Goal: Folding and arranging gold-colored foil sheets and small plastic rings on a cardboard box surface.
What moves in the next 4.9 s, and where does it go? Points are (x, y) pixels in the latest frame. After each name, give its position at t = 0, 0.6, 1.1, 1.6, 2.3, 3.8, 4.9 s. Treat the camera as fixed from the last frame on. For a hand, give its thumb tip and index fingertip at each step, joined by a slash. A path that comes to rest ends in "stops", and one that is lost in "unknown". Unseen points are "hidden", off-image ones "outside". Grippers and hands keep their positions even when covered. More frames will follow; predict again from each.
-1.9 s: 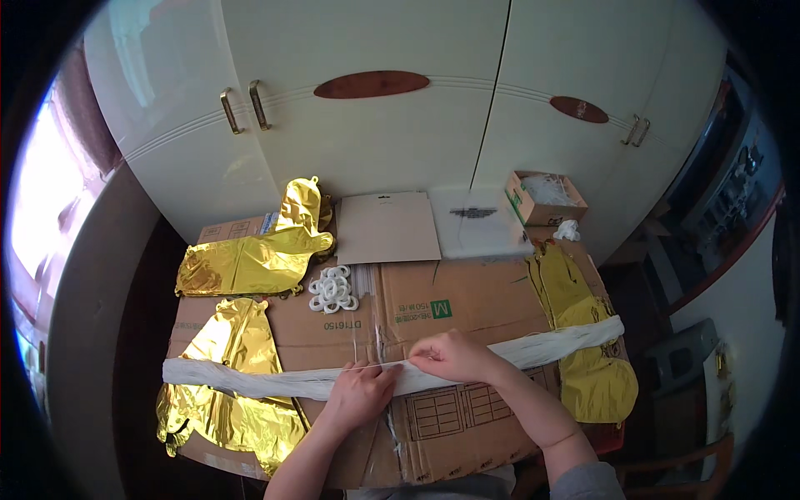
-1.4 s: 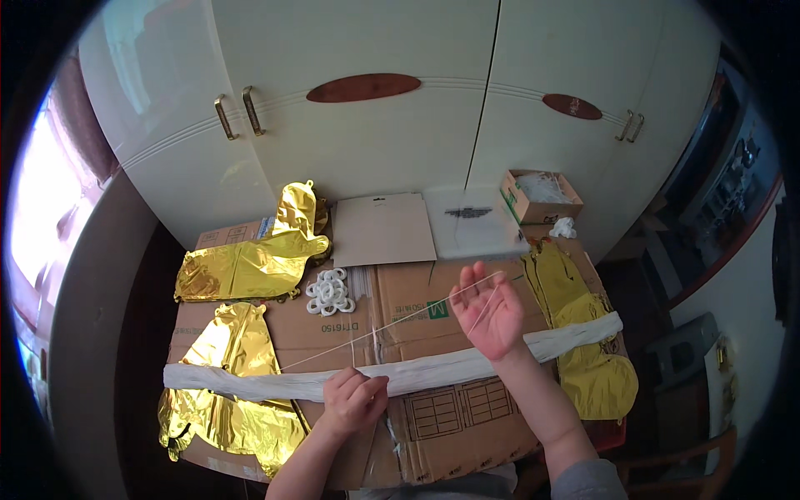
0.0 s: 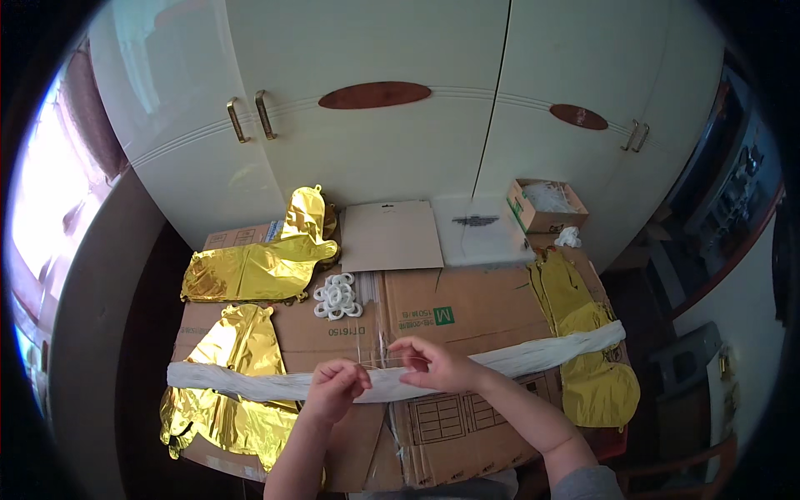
white ribbon strand: (378, 359) (366, 346) (382, 358) (362, 356) (365, 374) (368, 371) (385, 387)
left hand: (349, 368)/(359, 377) (306, 337)/(311, 319) (339, 369)/(353, 357) (354, 364)/(366, 360) (351, 365)/(366, 377) (361, 381)/(372, 377) (372, 387)/(384, 384)
right hand: (401, 380)/(391, 352) (410, 367)/(411, 380) (406, 362)/(404, 363) (399, 390)/(399, 385) (403, 385)/(402, 383) (398, 396)/(397, 395) (401, 390)/(398, 387)

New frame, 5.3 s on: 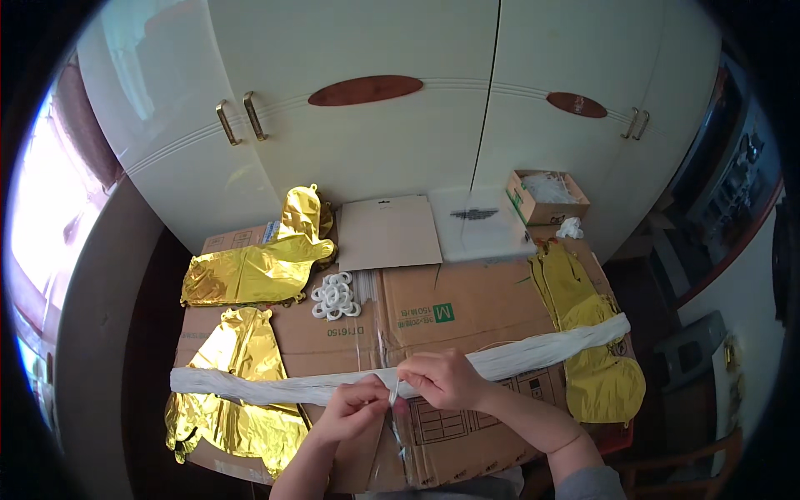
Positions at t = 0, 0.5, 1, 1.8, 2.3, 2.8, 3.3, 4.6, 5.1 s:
white ribbon strand: (392, 394) (393, 390) (379, 368) (401, 391) (397, 403) (387, 375) (348, 277) (337, 288) hidden
left hand: (384, 405)/(399, 400) (388, 400)/(400, 391) (379, 384)/(387, 361) (394, 399)/(408, 391) (394, 410)/(390, 401) (383, 382)/(368, 374) (354, 356)/(346, 354) (360, 357)/(353, 356) (362, 359)/(360, 359)
right hand: (403, 380)/(400, 379) (404, 378)/(399, 375) (397, 375)/(388, 368) (412, 392)/(395, 381) (401, 408)/(398, 396) (394, 366)/(393, 367) (354, 279)/(354, 277) (343, 293)/(343, 286) (370, 304)/(368, 301)

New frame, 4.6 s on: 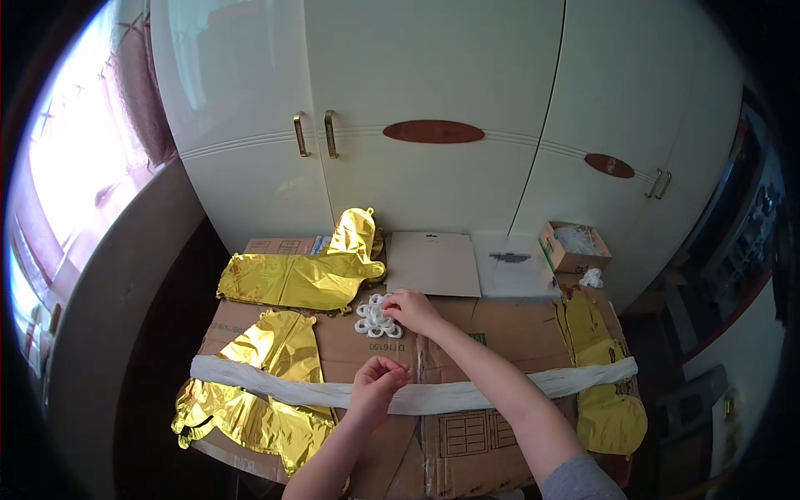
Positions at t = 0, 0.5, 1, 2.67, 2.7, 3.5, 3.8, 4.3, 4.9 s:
white ribbon strand: hidden hidden (421, 386) (442, 361) (436, 355) (411, 372) (431, 388) (418, 390) (421, 393)
left hand: (400, 370)/(394, 368) (402, 372)/(399, 372) (411, 390)/(411, 381) (426, 393)/(416, 354) (428, 395)/(418, 356) (371, 356)/(377, 338) (411, 395)/(409, 406) (399, 400)/(407, 402) (411, 390)/(414, 387)
right hand: (385, 313)/(386, 307) (415, 324)/(413, 322) (431, 388)/(433, 383) (485, 358)/(478, 365) (463, 370)/(457, 376) (440, 398)/(440, 400) (458, 380)/(456, 379) (443, 394)/(441, 392) (436, 413)/(438, 410)

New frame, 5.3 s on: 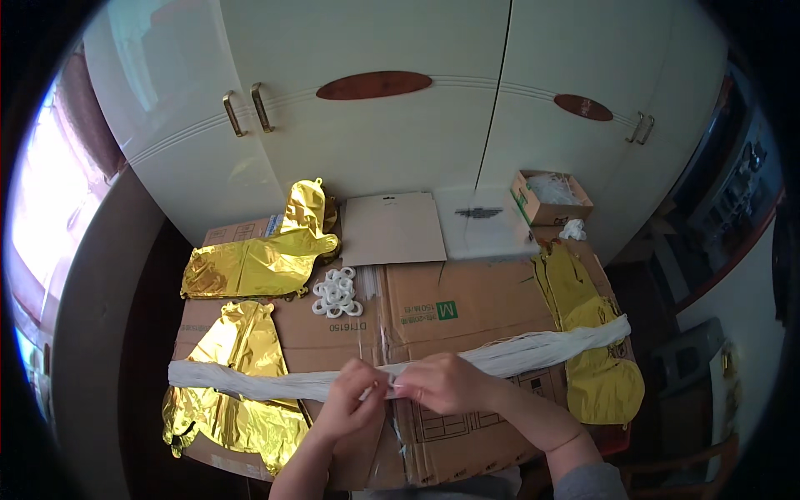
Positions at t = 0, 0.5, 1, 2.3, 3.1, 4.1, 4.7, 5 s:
white ribbon strand: (388, 386) (370, 386) (382, 385) (387, 384) (385, 381) (385, 372) (382, 363) (384, 369)
left hand: (379, 385)/(385, 378) (366, 392)/(377, 388) (374, 383)/(379, 383) (375, 385)/(388, 382) (380, 391)/(394, 386) (383, 389)/(393, 369) (382, 377)/(387, 356) (386, 380)/(388, 367)
right hand: (403, 392)/(404, 389) (399, 387)/(402, 384) (401, 394)/(403, 391) (399, 393)/(399, 388) (396, 376)/(397, 373) (392, 371)/(382, 369) (393, 373)/(390, 374) (396, 377)/(402, 375)

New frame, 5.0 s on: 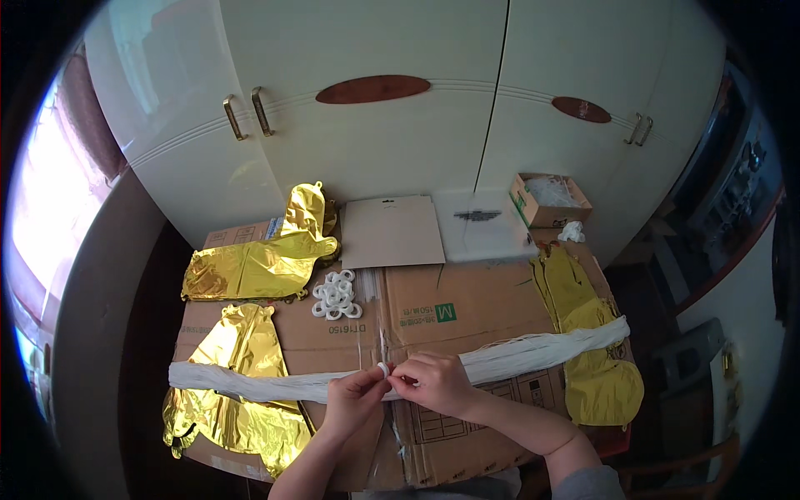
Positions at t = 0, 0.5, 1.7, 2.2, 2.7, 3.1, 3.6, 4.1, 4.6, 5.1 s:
long bundle of white ribbon strands: (392, 389) (392, 389) (392, 389) (392, 389) (392, 389) (392, 389) (392, 389) (392, 389) (439, 393) (449, 389)
white ribbon strand: (384, 370) (389, 380) (387, 385) (390, 388) (349, 285) (337, 278) (335, 285) hidden hidden hidden
left hand: (386, 381)/(387, 368) (388, 388)/(395, 383) (388, 392)/(368, 379) (389, 393)/(371, 379) (339, 345)/(327, 341) (347, 348)/(338, 347) (350, 347)/(342, 346) (345, 338)/(336, 336) (272, 407)/(268, 352) (233, 366)/(230, 364)
right hand: (395, 378)/(401, 376) (402, 382)/(388, 370) (400, 385)/(393, 376) (398, 387)/(389, 382) (353, 286)/(352, 286) (341, 281)/(346, 276) (336, 280)/(335, 279) (420, 340)/(410, 320) (566, 358)/(556, 321) (577, 331)/(574, 324)

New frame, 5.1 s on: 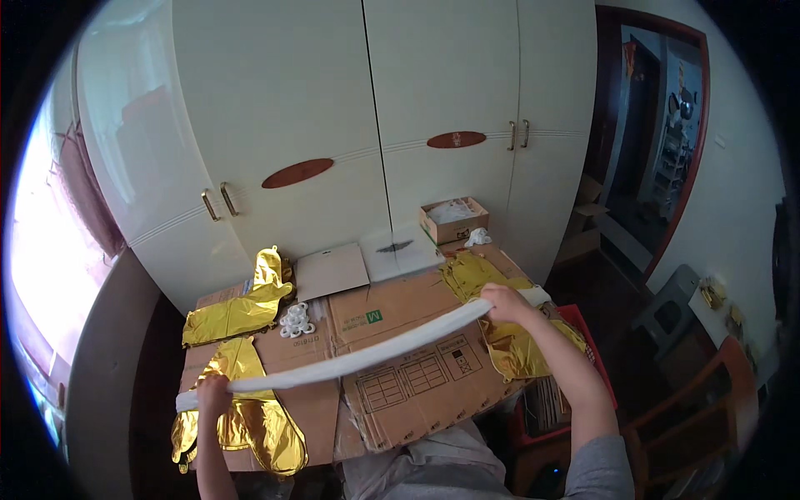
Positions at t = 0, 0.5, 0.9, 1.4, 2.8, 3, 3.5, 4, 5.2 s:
long bundle of white ribbon strands: (370, 355) (363, 383) outside (393, 485) (403, 469) (410, 485) (414, 497) (387, 497) (403, 498)
left hand: (226, 390)/(223, 388) (129, 406)/(126, 399) outside outside outside (275, 495)/outside outside outside/(254, 499) outside
right hand: (488, 307)/(485, 303) (536, 297)/(540, 290) (583, 354)/(591, 352) (548, 432)/(549, 429) (529, 421)/(531, 426) (522, 438)/(521, 435) (512, 457)/(509, 449) (473, 441)/(477, 433) (466, 468)/(451, 460)

